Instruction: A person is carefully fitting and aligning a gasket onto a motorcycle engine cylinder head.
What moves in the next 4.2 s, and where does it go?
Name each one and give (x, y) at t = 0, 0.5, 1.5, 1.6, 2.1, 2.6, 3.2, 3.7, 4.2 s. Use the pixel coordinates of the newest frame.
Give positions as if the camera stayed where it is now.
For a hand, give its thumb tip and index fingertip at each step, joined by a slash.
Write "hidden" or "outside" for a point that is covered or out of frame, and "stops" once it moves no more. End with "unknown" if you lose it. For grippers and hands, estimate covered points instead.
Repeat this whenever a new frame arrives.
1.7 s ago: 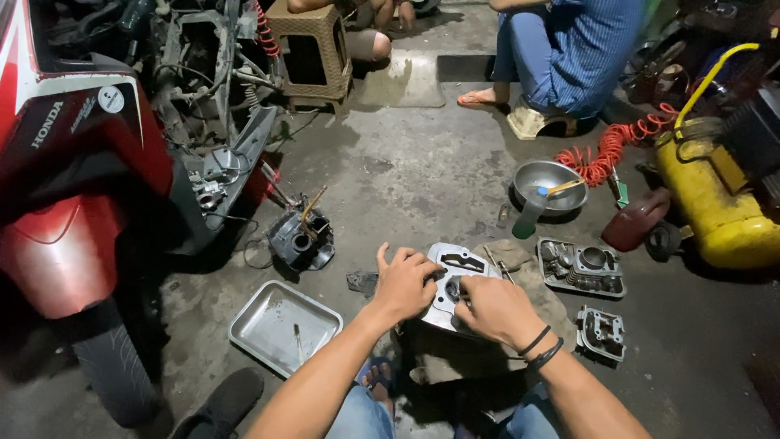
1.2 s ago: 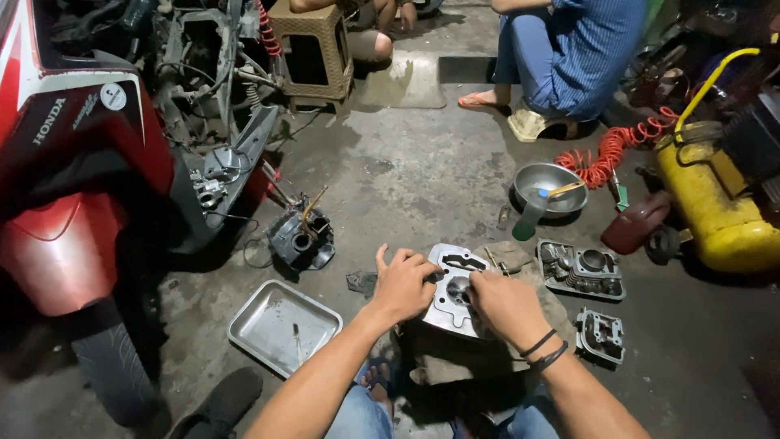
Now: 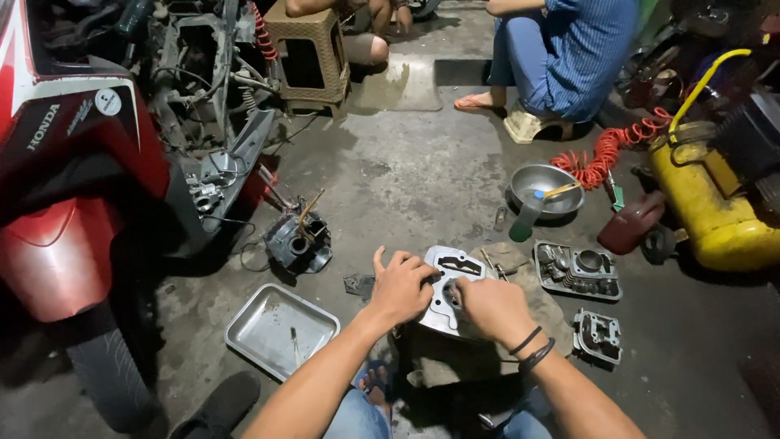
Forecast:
right hand: (458, 293)/(463, 293) (461, 293)/(463, 296) (456, 294)/(466, 296) (454, 285)/(466, 291) (449, 299)/(459, 295) (456, 298)/(467, 301) (456, 301)/(470, 298) (469, 291)/(474, 294) (474, 283)/(478, 286)

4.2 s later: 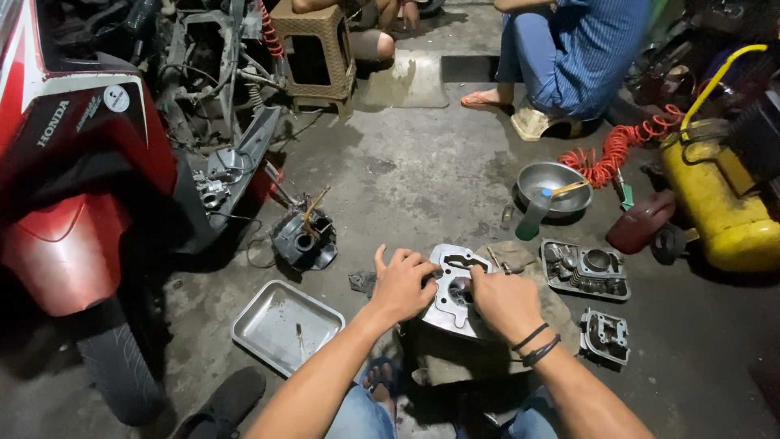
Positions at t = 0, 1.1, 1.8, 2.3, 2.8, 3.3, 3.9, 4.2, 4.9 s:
left hand: (432, 283)/(436, 272) (434, 283)/(439, 274) (433, 284)/(439, 274) (435, 283)/(439, 274) (427, 282)/(433, 271) (431, 297)/(436, 286) (432, 306)/(438, 294) (437, 304)/(445, 295) (468, 295)/(476, 284)
right hand: (480, 282)/(483, 284) (467, 290)/(473, 296) (461, 300)/(470, 293) (467, 281)/(475, 279) (463, 303)/(471, 294) (465, 303)/(479, 299) (479, 283)/(480, 278) (462, 291)/(481, 302) (474, 301)/(478, 296)

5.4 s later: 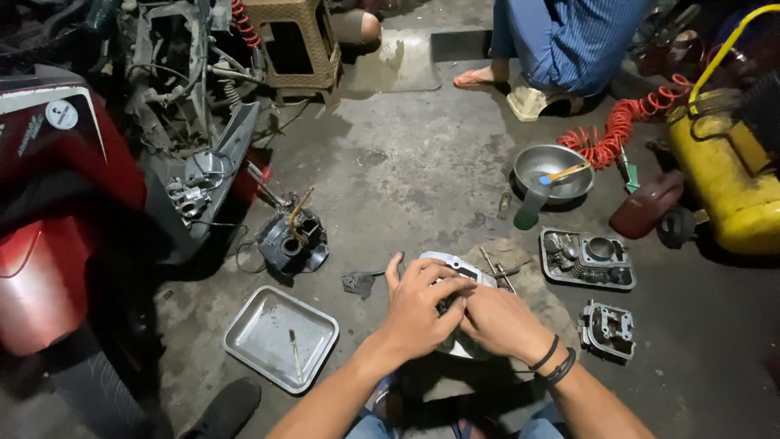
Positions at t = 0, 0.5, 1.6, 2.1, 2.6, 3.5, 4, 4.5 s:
left hand: (463, 298)/(473, 290) (448, 297)/(451, 284) (432, 305)/(430, 276) (424, 302)/(425, 278) (419, 299)/(421, 275) stops
right hand: (465, 312)/(478, 321) (471, 296)/(473, 304) (452, 324)/(461, 309) (469, 306)/(468, 305) (455, 285)/(463, 284) (458, 295)/(466, 290) (460, 301)/(470, 308) (454, 304)/(459, 291)

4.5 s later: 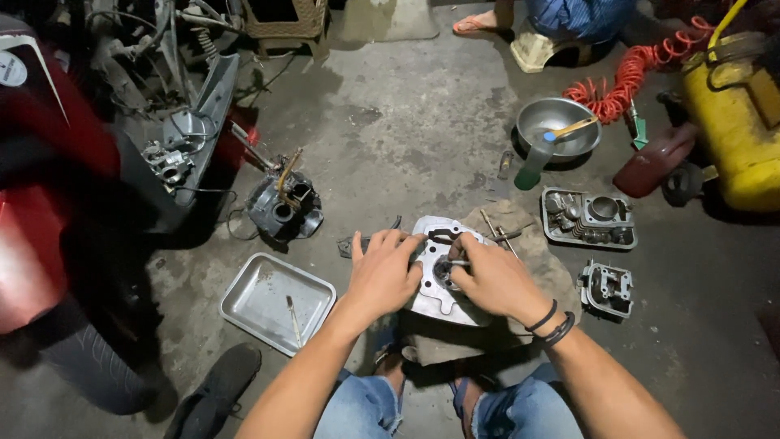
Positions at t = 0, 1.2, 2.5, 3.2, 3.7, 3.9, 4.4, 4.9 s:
left hand: (418, 264)/(422, 237) (413, 266)/(418, 239) (409, 255)/(409, 236) (420, 258)/(418, 231) (421, 253)/(420, 229) (419, 260)/(420, 241) (416, 248)/(412, 220) (412, 248)/(409, 222)
right hand: (453, 272)/(458, 258) (453, 263)/(464, 259) (482, 259)/(493, 270) (460, 267)/(460, 274) (450, 268)/(467, 284) (455, 260)/(469, 269) (459, 271)/(466, 278) (464, 265)/(468, 272)

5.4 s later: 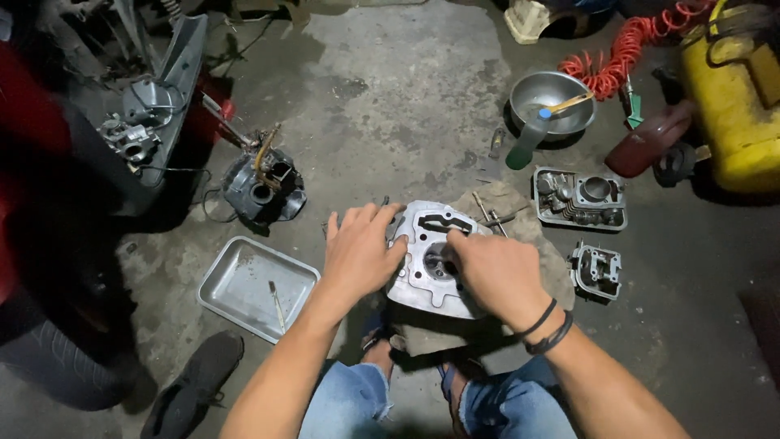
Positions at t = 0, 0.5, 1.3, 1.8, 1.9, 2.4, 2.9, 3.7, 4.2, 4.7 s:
left hand: (402, 238)/(400, 208) (406, 238)/(402, 207) (400, 259)/(397, 225) (398, 263)/(398, 231) (398, 259)/(397, 228) (435, 264)/(439, 248) (444, 257)/(441, 257) (453, 265)/(453, 257) (453, 268)/(452, 262) (446, 265)/(451, 257)
right hand: (462, 252)/(461, 250) (449, 244)/(458, 248) (449, 263)/(451, 257) (461, 253)/(461, 263) (460, 251)/(460, 262) (450, 256)/(457, 254) (480, 264)/(479, 264) (477, 265)/(474, 271) (467, 262)/(480, 270) (465, 265)/(471, 257)

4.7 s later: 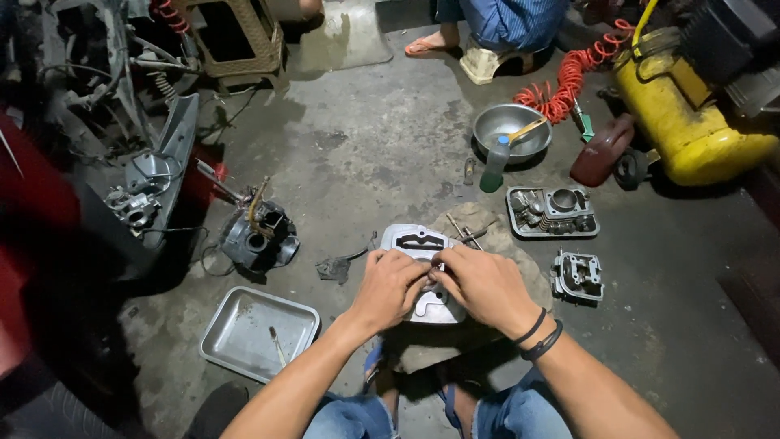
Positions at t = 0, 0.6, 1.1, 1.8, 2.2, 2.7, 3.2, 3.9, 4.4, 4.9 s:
left hand: (426, 279)/(431, 272) (429, 276)/(430, 266) (433, 272)/(433, 270) (429, 282)/(428, 276) (431, 269)/(434, 269) (430, 273)/(437, 272) (434, 272)/(431, 269) (430, 272)/(437, 273) (405, 261)/(408, 248) (364, 245)/(371, 234)
right hand: (440, 275)/(445, 267) (447, 268)/(449, 273) (440, 276)/(453, 276) (440, 278)/(445, 276) (445, 271)/(456, 280) (450, 281)/(452, 270) (459, 276)/(450, 272) (448, 275)/(460, 287) stops

